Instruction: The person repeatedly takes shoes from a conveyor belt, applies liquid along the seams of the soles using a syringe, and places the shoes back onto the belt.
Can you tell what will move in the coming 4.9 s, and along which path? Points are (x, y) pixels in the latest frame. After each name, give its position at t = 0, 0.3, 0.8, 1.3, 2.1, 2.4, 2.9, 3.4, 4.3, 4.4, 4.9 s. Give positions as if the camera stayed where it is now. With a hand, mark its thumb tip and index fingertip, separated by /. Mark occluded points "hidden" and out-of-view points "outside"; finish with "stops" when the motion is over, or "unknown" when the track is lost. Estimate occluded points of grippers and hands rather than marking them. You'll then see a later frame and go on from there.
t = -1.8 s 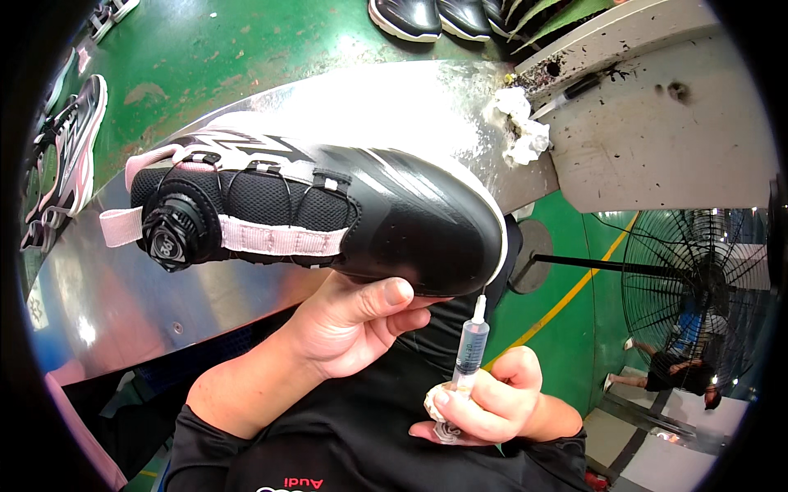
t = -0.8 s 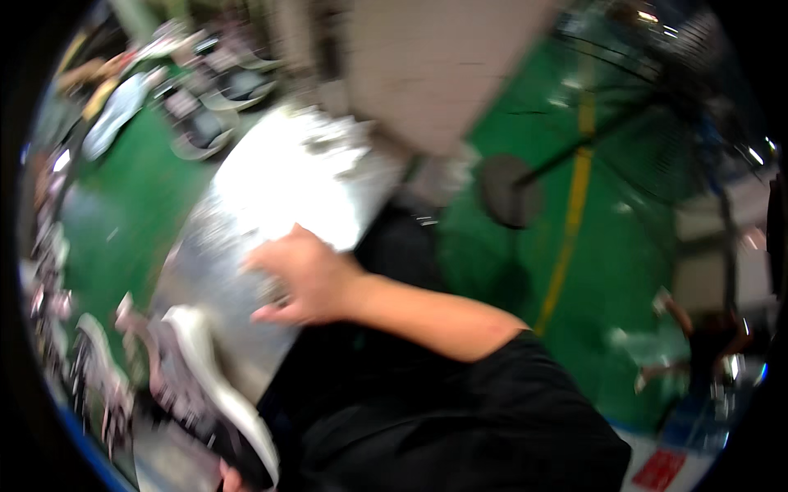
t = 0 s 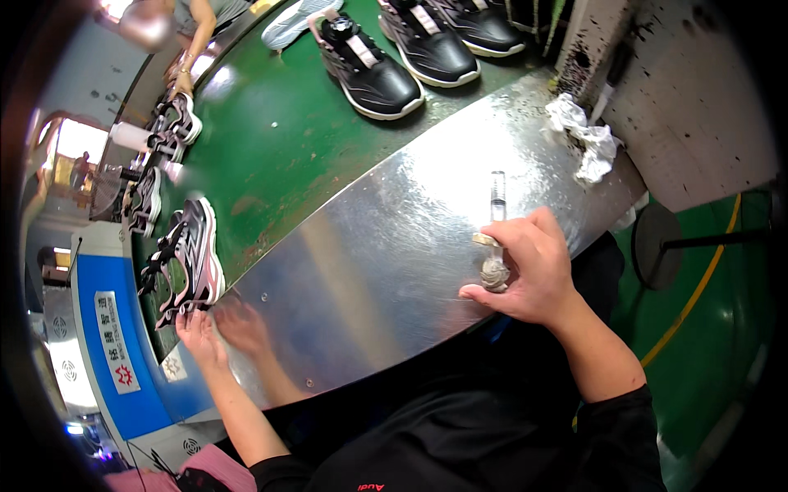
clear syringe with taped plunger: (496, 221) (499, 224) (515, 232) (544, 273) (298, 383) (284, 379) (272, 379) (308, 368) (396, 342) (403, 344) (444, 380)
black and pink sneaker: (195, 256) (197, 248) (277, 320) (291, 310) (306, 342) (318, 343) (317, 347) (295, 342) (236, 315) (237, 312) (279, 318)
left hand: (196, 313)/(185, 310) (202, 262)/(180, 250) (308, 392)/(247, 350) (256, 238)/(267, 249) (280, 356)/(251, 272) (291, 372)/(252, 285) (286, 380)/(246, 292) (262, 368)/(241, 274) (210, 302)/(240, 239) (211, 294)/(242, 241) (221, 261)/(243, 237)
right hand: (473, 286)/(489, 233) (472, 286)/(490, 235) (489, 295)/(508, 234) (538, 313)/(533, 250) outside/(263, 424) outside/(254, 422) outside/(248, 421) outside/(287, 420) (487, 450)/(416, 361) (494, 446)/(424, 364) (516, 471)/(459, 406)

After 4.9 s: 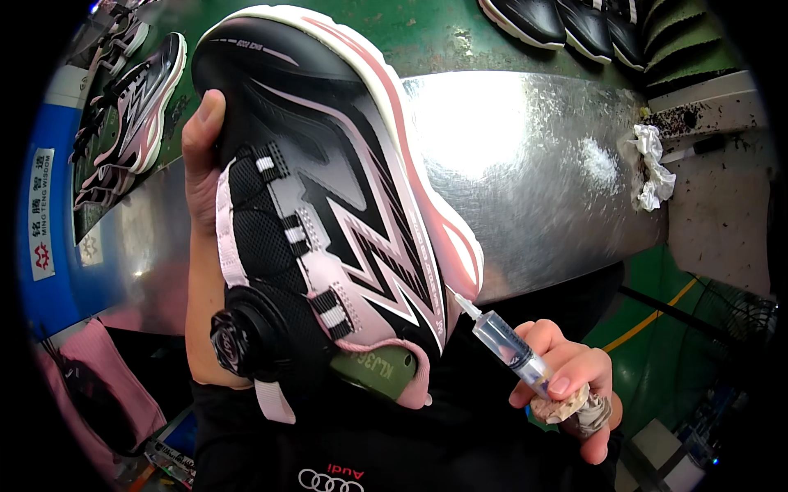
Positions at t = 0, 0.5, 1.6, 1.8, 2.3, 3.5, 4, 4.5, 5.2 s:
clear syringe with taped plunger: (520, 357) (517, 350) (479, 321) (476, 325) (469, 346) (572, 448) (583, 432) (561, 424) (616, 428)
black and pink sneaker: (332, 215) (316, 221) (281, 264) (286, 271) (316, 279) (397, 283) (444, 274) (451, 257) (444, 247)
left hand: (200, 93)/(252, 68) (210, 99)/(252, 80) (182, 290)/(189, 255) (196, 308)/(202, 265) (257, 391)/(264, 328) (449, 374)/(473, 341) (514, 365)/(537, 289) (531, 351)/(548, 327) (513, 362)/(533, 331)
right hand: (598, 461)/(558, 393) (583, 445)/(548, 382) (499, 434)/(496, 349) (495, 438)/(492, 355) (487, 464)/(482, 381) outside outside/(568, 476) (504, 462)/(530, 455) (512, 464)/(580, 449)

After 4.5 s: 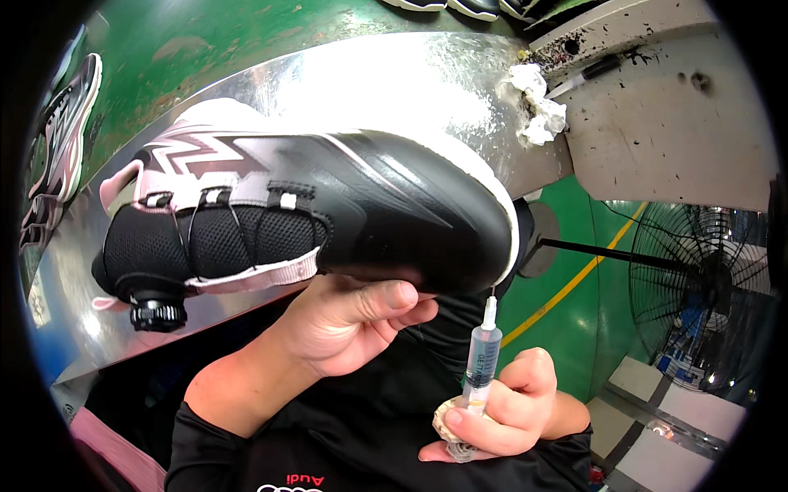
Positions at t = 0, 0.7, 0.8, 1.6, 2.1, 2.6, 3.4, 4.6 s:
clear syringe with taped plunger: (479, 375) (548, 369) (530, 297) (470, 135) (465, 137) (466, 135) (492, 192) (143, 278)
black and pink sneaker: (308, 215) (305, 210) (278, 227) outside stops
black and pink sneaker: (67, 133) (67, 133) (67, 133) (67, 133) (86, 109) (111, 145) (189, 161) (119, 270)
left hand: (398, 292)/(411, 262) (384, 308)/(402, 272) (348, 351)/(370, 295) (217, 82)/(229, 72) (80, 145)/(60, 128) (95, 241)/(53, 189) (139, 64)/(150, 58) (192, 284)/(126, 127)
right hand: (429, 429)/(447, 415) (444, 430)/(507, 400) (458, 370)/(518, 310) (429, 189)/(468, 140) (421, 188)/(458, 139) (422, 185)/(459, 135) (461, 246)/(484, 175) unknown

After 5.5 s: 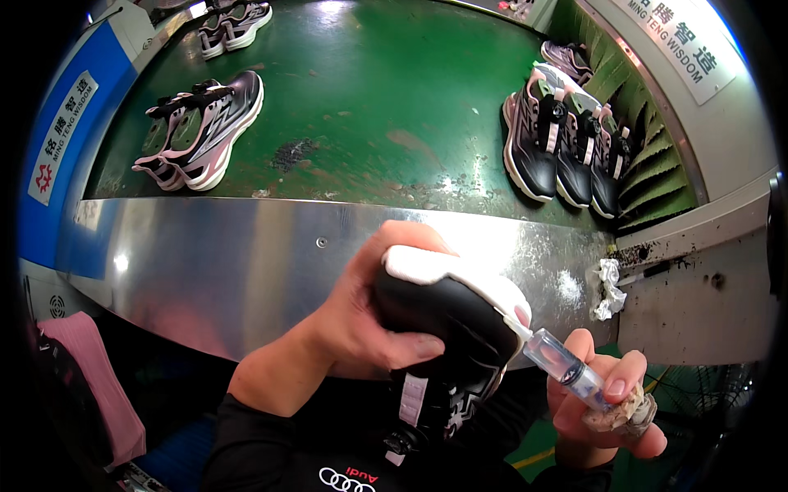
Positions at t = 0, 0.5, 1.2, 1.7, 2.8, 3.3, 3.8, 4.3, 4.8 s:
clear syringe with taped plunger: (576, 375) (551, 362) (523, 378) (516, 405) (505, 410) (495, 399) (488, 387) (481, 394) (481, 410)
black and pink sneaker: (446, 344) (477, 299) (454, 296) (434, 308) (413, 321) (375, 324) (353, 322) (364, 340) (404, 341)
left hand: (442, 355)/(443, 245) (409, 297)/(411, 201) (360, 227)/(402, 201) (355, 196)/(399, 191) (359, 192)/(392, 196) (303, 227)/(333, 227) (286, 306)/(292, 275) (288, 390)/(291, 339) (339, 446)/(349, 383)
right hand: (659, 434)/(615, 393) (630, 435)/(587, 379) (588, 443)/(554, 390) (569, 468)/(541, 421) (549, 473)/(528, 427) (522, 473)/(511, 420) (499, 458)/(499, 406) (487, 470)/(492, 414) outside/(490, 433)

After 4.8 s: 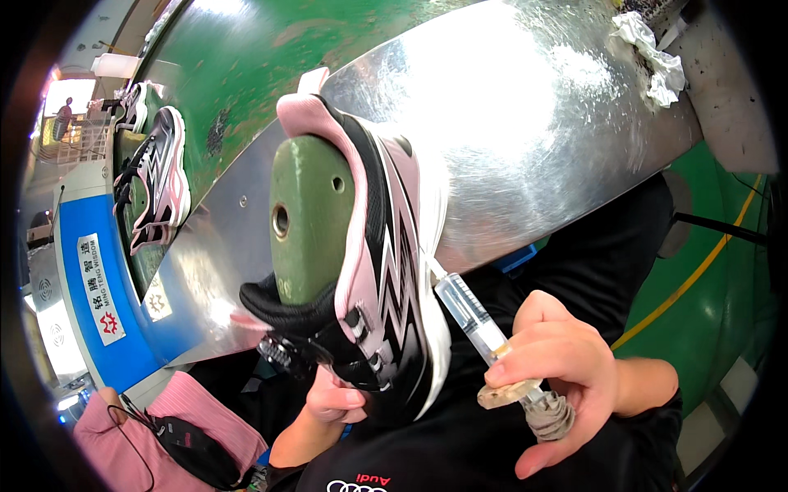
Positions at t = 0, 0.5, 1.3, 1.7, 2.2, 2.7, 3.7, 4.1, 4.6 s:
clear syringe with taped plunger: (481, 330) (555, 410) (636, 405) (618, 394) (605, 380) (680, 292) (598, 123) (587, 117) (593, 125)
black and pink sneaker: (357, 252) (374, 260) (450, 235) (460, 222) (442, 197) (437, 207) hidden hidden hidden
black and pink sneaker: (160, 172) (160, 172) (160, 172) (160, 172) (160, 172) (160, 172) (160, 172) (164, 151) (216, 202)
left hand: (357, 397)/(364, 316) (425, 388)/(457, 318) (533, 333)/(538, 209) (556, 305)/(574, 262) (557, 290)/(596, 242) (512, 331)/(553, 278) (221, 178)/(213, 177) (186, 158)/(164, 152) (284, 280)/(204, 225)
right hand: (508, 476)/(486, 378) outside/(563, 459) outside/(605, 471) (539, 464)/(576, 436) (553, 421)/(564, 417) (604, 364)/(674, 296) (561, 185)/(592, 122) (554, 182)/(586, 119) (561, 186)/(589, 121)

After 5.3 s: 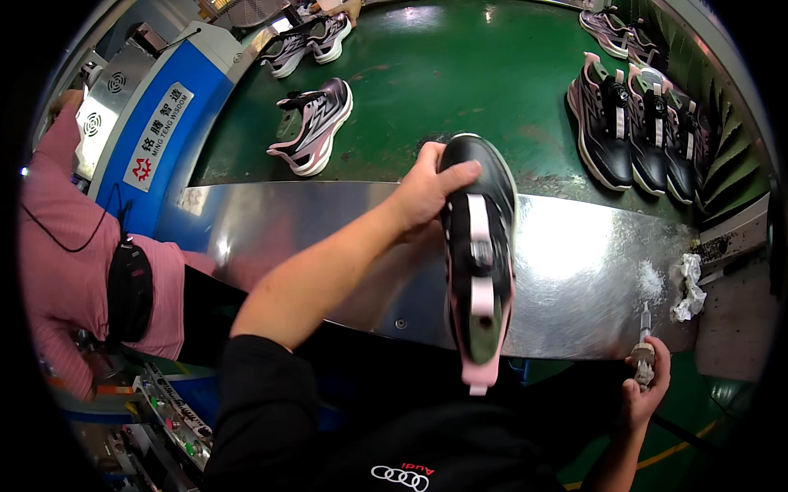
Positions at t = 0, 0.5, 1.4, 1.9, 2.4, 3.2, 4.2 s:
clear syringe with taped plunger: (644, 344) (641, 327) (589, 309) (596, 301) (586, 308) (546, 353) (537, 397)
black and pink sneaker: (478, 252) (463, 253) (445, 262) (438, 239) (465, 231) (467, 253) (457, 276)
left hand: (475, 166)/(464, 160) (456, 281)/(463, 190) (465, 317)/(477, 211) (452, 289)/(466, 189) (436, 224)/(454, 158) (400, 168)/(452, 162) (423, 156)/(458, 162)
right hand: (630, 380)/(648, 335) (715, 418)/(680, 338) (729, 388)/(643, 323) (715, 388)/(640, 317) (675, 402)/(618, 325) (593, 450)/(569, 374) (565, 481)/(553, 421)

